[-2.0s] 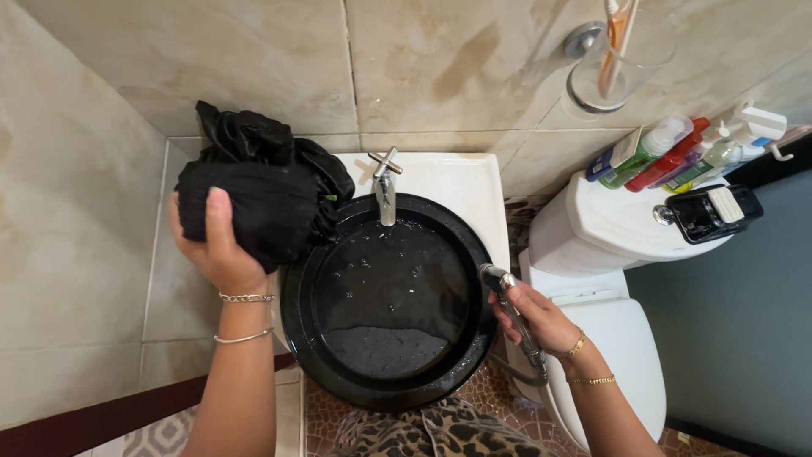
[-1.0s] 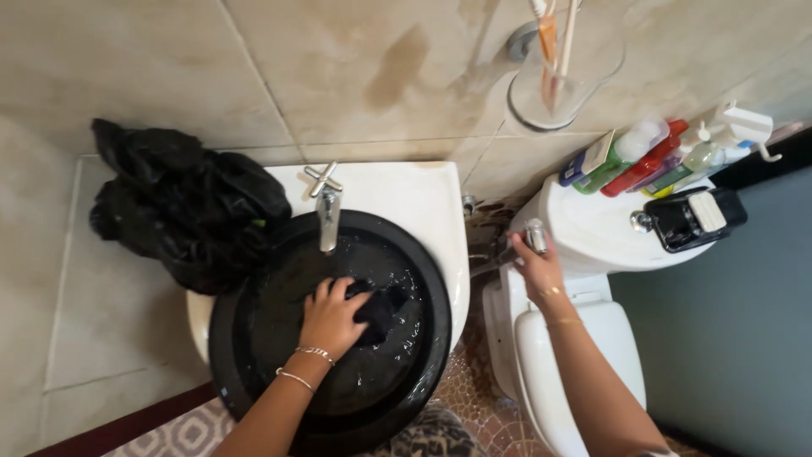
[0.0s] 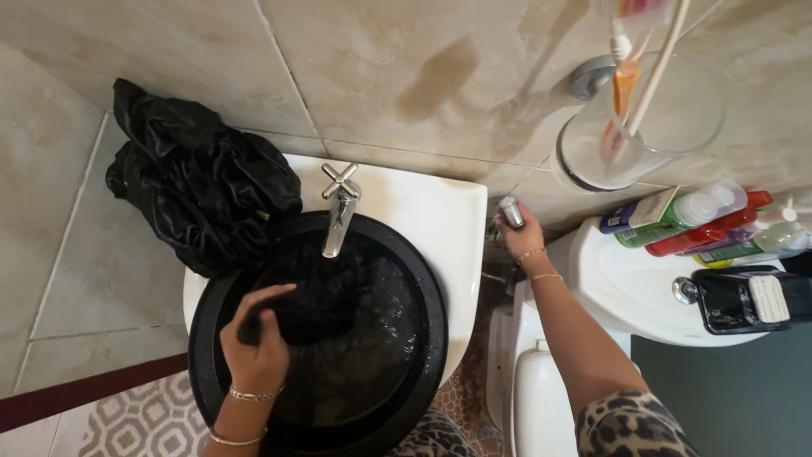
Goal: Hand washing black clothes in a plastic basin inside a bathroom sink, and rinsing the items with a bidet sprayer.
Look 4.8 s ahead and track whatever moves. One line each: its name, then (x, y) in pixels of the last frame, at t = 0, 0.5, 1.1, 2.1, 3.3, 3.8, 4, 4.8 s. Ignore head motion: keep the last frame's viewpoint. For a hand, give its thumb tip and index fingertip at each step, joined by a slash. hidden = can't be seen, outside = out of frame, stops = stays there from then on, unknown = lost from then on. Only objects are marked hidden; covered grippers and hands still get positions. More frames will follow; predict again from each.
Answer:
chrome bidet sprayer: (511, 216) (510, 222) (487, 241) stops
small plain black garment: (304, 314) (351, 307) (335, 288) (264, 309) (339, 305) (304, 323) (323, 321) (353, 295)
left hand: (277, 300)/(285, 286) (371, 350)/(358, 279) (308, 274)/(310, 262) (215, 274)/(236, 239) (344, 308)/(340, 283) (253, 289)/(268, 237) (265, 306)/(304, 280) (348, 322)/(357, 270)
right hand: (495, 219)/(500, 210) (501, 234)/(524, 221) (365, 308)/(379, 277) (332, 335)/(358, 307) (340, 342)/(352, 296) (416, 311)/(367, 245) (389, 345)/(347, 284) (352, 279)/(376, 271)

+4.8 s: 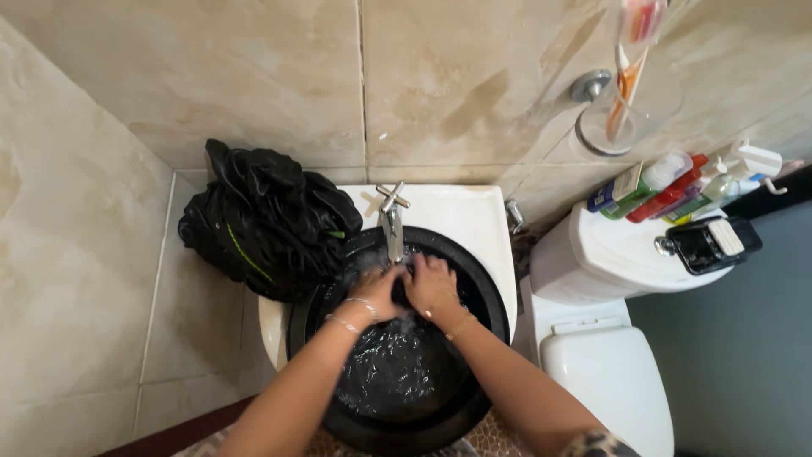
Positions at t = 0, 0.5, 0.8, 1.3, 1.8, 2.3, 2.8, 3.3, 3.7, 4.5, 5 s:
small plain black garment: (403, 292) (415, 276) (419, 218) (393, 309) (397, 297) (426, 249) (401, 292) (406, 298) (427, 267) (417, 284) (407, 293)
left hand: (404, 316)/(401, 271) (374, 258)/(376, 244) (357, 169)/(367, 144) (400, 350)/(388, 278) (383, 327)/(383, 290) (385, 219)/(408, 185) (394, 304)/(393, 274) (405, 284)/(392, 269) (413, 284)/(397, 237) (365, 286)/(385, 271) (402, 275)/(402, 256)
right hand: (402, 276)/(418, 267) (460, 241)/(458, 233) (533, 178)/(502, 153) (389, 307)/(400, 273) (393, 313)/(407, 267) (488, 214)/(474, 199) (415, 298)/(405, 277) (407, 264)/(419, 279) (459, 206)/(457, 230) (455, 247)/(447, 247) (411, 270)/(419, 273)

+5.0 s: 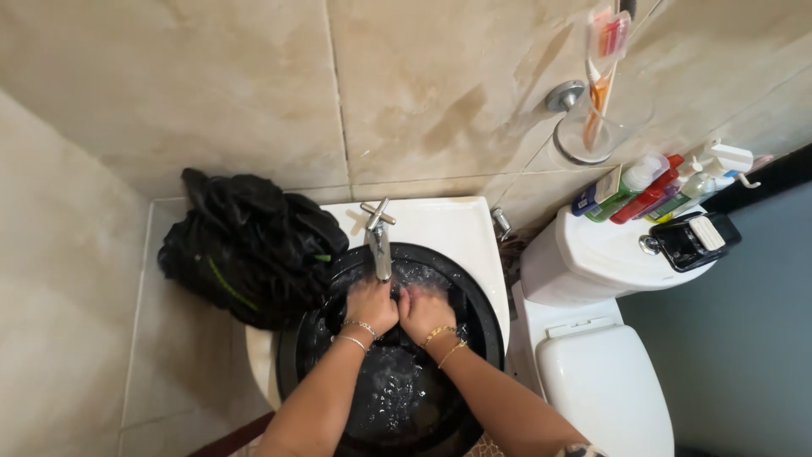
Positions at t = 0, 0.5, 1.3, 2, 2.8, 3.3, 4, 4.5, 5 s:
small plain black garment: (398, 317) (400, 308) (423, 272) (398, 340) (403, 278) (413, 330) (416, 311) (407, 340) (432, 211)
left hand: (393, 298)/(392, 279) (383, 299)/(379, 282) (383, 260)/(394, 235) (393, 359)/(390, 306) (429, 284)/(399, 243) (389, 298)/(416, 286) (378, 276)/(394, 279) (429, 276)/(429, 287) (383, 214)/(361, 187)
right hand: (402, 294)/(410, 295) (408, 338)/(413, 280) (465, 248)/(456, 221) (410, 344)/(398, 304) (479, 290)/(430, 301) (430, 302)/(404, 312) (402, 316)/(408, 302) (417, 361)/(391, 337) (449, 220)/(460, 187)

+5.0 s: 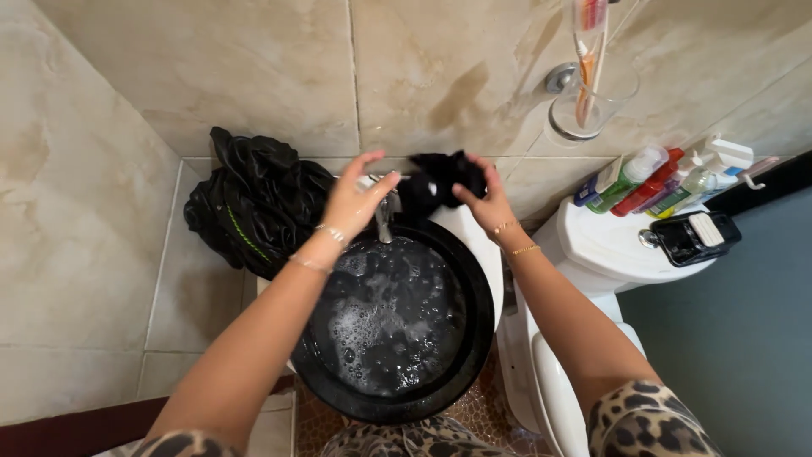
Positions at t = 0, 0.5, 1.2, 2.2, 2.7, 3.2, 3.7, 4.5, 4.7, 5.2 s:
small plain black garment: (439, 182) (441, 198) hidden hidden (448, 197) stops
black garment with green cord: (256, 203) (270, 217) (386, 267) (389, 272) (411, 307) (404, 324) (420, 291) (400, 301) stops
left hand: (391, 176)/(373, 151) (280, 220)/(253, 206) (340, 236)/(352, 222) (355, 246)/(324, 201) (401, 352)/(389, 302) (398, 324)/(387, 278) (384, 262)/(381, 232) (396, 319)/(367, 274) (399, 345)/(387, 265) (396, 288)/(377, 280)
right hand: (454, 191)/(468, 161) (447, 213)/(457, 190) (490, 220)/(469, 206) (436, 257)/(462, 197) (458, 301)/(457, 302) (407, 306)/(423, 275) (451, 229)/(439, 212) (420, 326)/(438, 272) (405, 341)/(409, 285) (416, 288)/(425, 278)

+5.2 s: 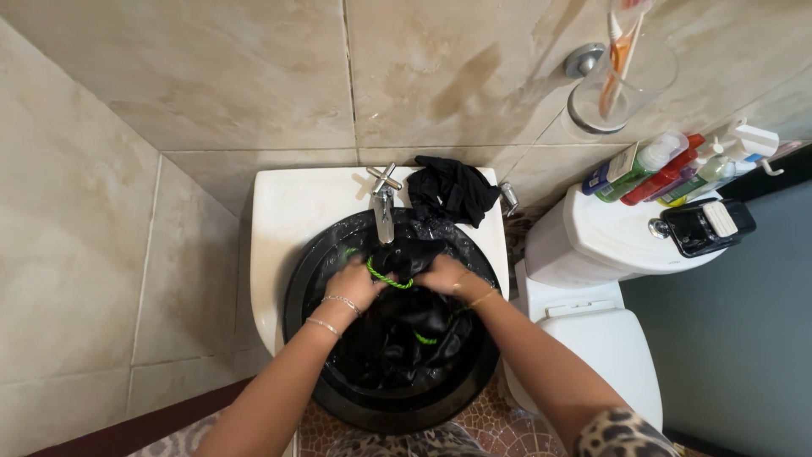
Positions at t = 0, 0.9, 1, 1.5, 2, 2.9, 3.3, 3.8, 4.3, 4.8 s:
black garment with green cord: (400, 302) (403, 287) (395, 314) (396, 313) (399, 319) (421, 292) (400, 304) (404, 322) (402, 315) (460, 194)
left hand: (394, 281)/(374, 272) (379, 304)/(358, 244) (363, 349)/(352, 303) (395, 330)/(391, 286) (402, 313)/(389, 287) (403, 336)/(399, 266) (416, 344)/(389, 261) (406, 331)/(388, 274) (389, 311)/(387, 268) (444, 207)/(474, 137)
right hand: (415, 280)/(424, 269) (449, 300)/(457, 227) (440, 341)/(439, 288) (396, 284)/(418, 266) (409, 269)/(421, 272) (428, 281)/(449, 262) (403, 289)/(420, 249) (394, 272)/(415, 286) (401, 264)/(418, 264) (517, 89)/(511, 127)

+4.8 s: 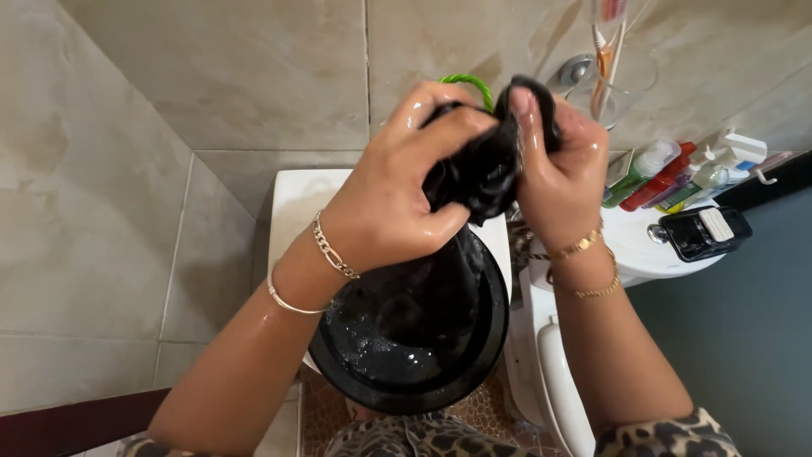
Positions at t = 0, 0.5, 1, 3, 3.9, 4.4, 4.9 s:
black garment with green cord: (467, 190) (411, 297) (410, 322) (421, 188) (372, 238) (432, 280) (459, 277)
left hand: (453, 201)/(478, 137) (426, 341)/(414, 304) (398, 303)/(402, 280) unknown
right hand: (516, 97)/(513, 131) (430, 288)/(449, 245) (406, 301)/(427, 284) (491, 265)/(496, 225) (480, 343)/(466, 287) (477, 224)/(493, 165) (539, 194)/(526, 160)

